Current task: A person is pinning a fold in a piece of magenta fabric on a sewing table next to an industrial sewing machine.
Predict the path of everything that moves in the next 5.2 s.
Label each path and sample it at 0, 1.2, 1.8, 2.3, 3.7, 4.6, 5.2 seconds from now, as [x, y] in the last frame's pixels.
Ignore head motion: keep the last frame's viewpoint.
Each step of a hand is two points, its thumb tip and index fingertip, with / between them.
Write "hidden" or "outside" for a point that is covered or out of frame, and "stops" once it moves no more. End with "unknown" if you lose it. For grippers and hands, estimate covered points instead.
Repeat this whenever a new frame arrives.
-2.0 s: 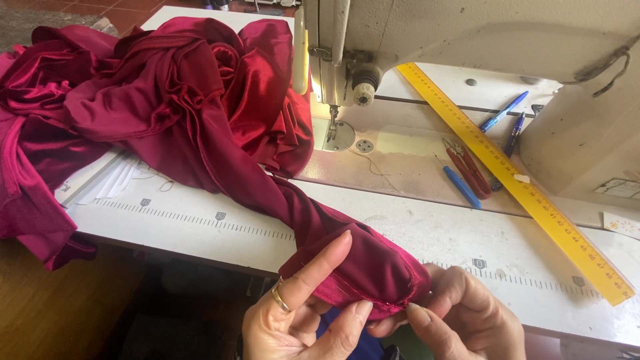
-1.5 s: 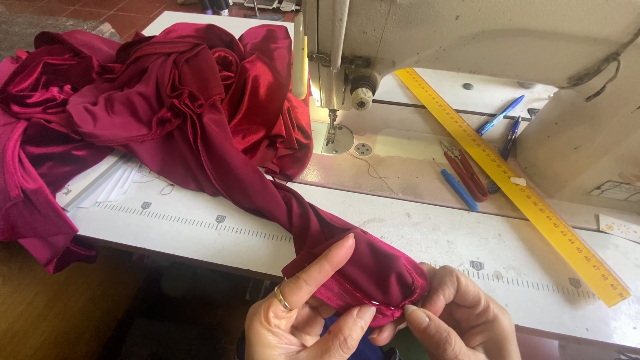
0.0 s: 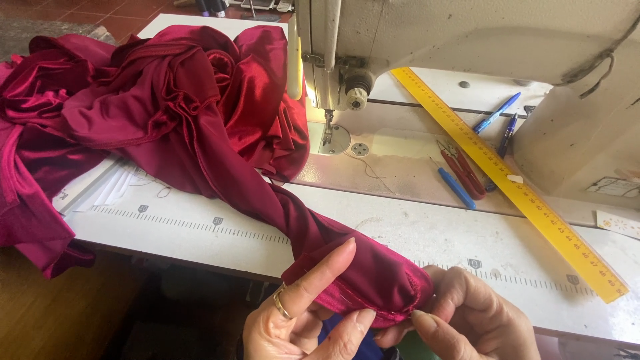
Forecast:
hand sewing needle with thread: [399, 314] [393, 309] [386, 308] [386, 299] [384, 304] [386, 305] [389, 306]
left hand: [376, 314]/[353, 247] [377, 317]/[350, 248] [379, 312]/[350, 248] [346, 310]/[332, 243] [366, 302]/[339, 228] stops
right hand: [416, 320]/[435, 335] [403, 316]/[421, 330] [395, 320]/[408, 326] [397, 308]/[412, 320] [397, 310]/[416, 325] [399, 312]/[418, 326] [402, 312]/[418, 328]

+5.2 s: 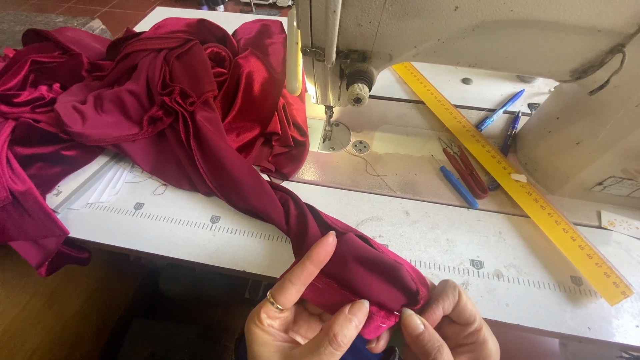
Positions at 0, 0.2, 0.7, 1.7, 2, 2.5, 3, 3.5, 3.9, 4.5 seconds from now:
left hand: [367, 308]/[339, 234] [366, 308]/[339, 233] [366, 310]/[339, 234] [370, 314]/[339, 234] [377, 318]/[342, 233] stops

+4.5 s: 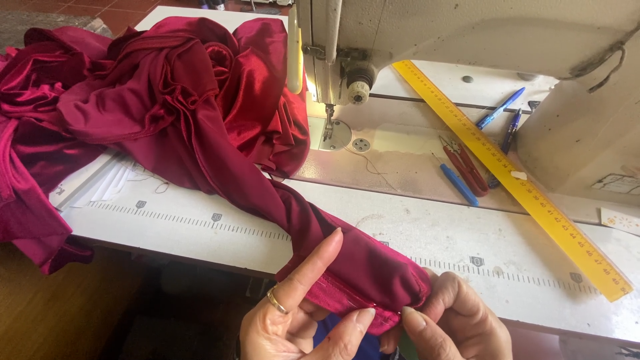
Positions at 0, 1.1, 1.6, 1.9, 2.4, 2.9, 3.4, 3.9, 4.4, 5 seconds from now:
left hand: [377, 312]/[347, 237] [376, 311]/[342, 238] [377, 313]/[348, 243] [376, 311]/[352, 243] [381, 312]/[354, 242] [381, 312]/[353, 242] [379, 316]/[350, 241] [379, 309]/[347, 242] [377, 306]/[349, 246] [357, 303]/[335, 236]
right hand: [404, 315]/[423, 334] [404, 317]/[426, 334] [402, 316]/[420, 331] [407, 312]/[428, 329] [403, 310]/[426, 327] [405, 312]/[428, 328] [403, 311]/[425, 324] [399, 311]/[419, 322] [391, 315]/[411, 327] [399, 311]/[416, 330]

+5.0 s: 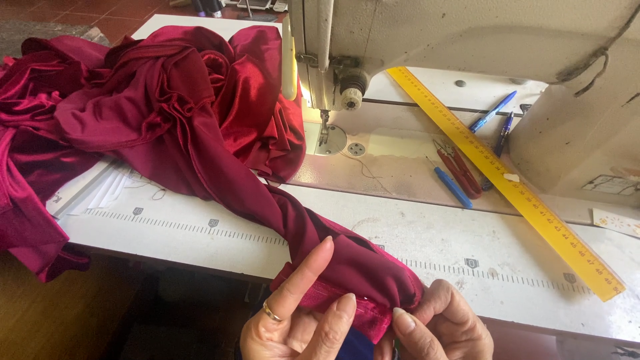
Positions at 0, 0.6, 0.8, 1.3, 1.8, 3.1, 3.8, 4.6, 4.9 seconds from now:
hand sewing needle with thread: [381, 305] [381, 309] [382, 310] [382, 311] [384, 310] [383, 318] stops
left hand: [352, 308]/[329, 243] [360, 308]/[338, 242] [363, 309]/[343, 244] [362, 309]/[344, 245] [367, 315]/[348, 245] [369, 321]/[352, 251] stops
right hand: [393, 316]/[410, 334] [395, 314]/[415, 337] [398, 315]/[420, 333] [396, 316]/[418, 334] [399, 315]/[420, 332] [398, 322]/[422, 334] [400, 323]/[429, 344] [397, 325]/[420, 346] [402, 323]/[427, 343]

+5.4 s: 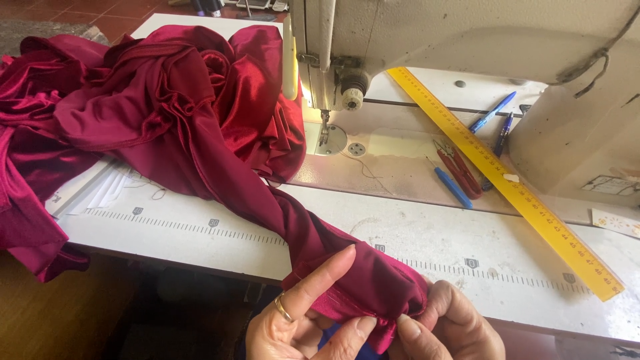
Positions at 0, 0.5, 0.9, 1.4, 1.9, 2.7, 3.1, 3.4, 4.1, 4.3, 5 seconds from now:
magenta satin garment: [218, 169] [218, 170] [218, 170] [219, 170] [219, 169] [221, 169] [216, 173] [207, 175] [192, 170] [198, 169] [208, 167]
hand sewing needle with thread: [387, 319] [380, 313] [382, 314] [383, 315] [382, 309] [381, 317] [392, 335] [386, 334] [438, 285] [370, 265] [386, 192]
left hand: [378, 323]/[356, 254] [377, 320]/[352, 255] [377, 320]/[353, 258] [381, 326]/[357, 257] [347, 306]/[338, 256] [373, 318]/[349, 248] [366, 323]/[351, 243] [374, 335]/[362, 245] [341, 273]/[350, 180] [363, 290]/[374, 179] [351, 227]/[344, 200]
right hand: [399, 324]/[420, 341] [393, 323]/[410, 330] [393, 322]/[410, 331] [395, 322]/[415, 336] [392, 318]/[413, 335] [390, 324]/[411, 338] [403, 346]/[400, 340] [391, 341]/[405, 335] [441, 303]/[432, 299] [381, 268]/[385, 267] [395, 199]/[397, 207]

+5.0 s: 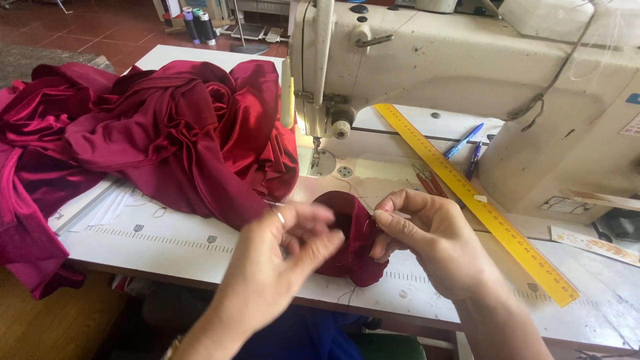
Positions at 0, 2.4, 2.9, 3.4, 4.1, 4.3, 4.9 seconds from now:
magenta satin garment: [216, 187] [217, 191] [215, 191] [214, 191] [211, 192] [210, 192] [193, 155]
left hand: [340, 239]/[334, 216] [350, 260]/[296, 285] [347, 267]/[334, 289] [344, 299]/[342, 295] [406, 355]/[415, 309] [325, 292]/[351, 287] [266, 167]/[276, 153]

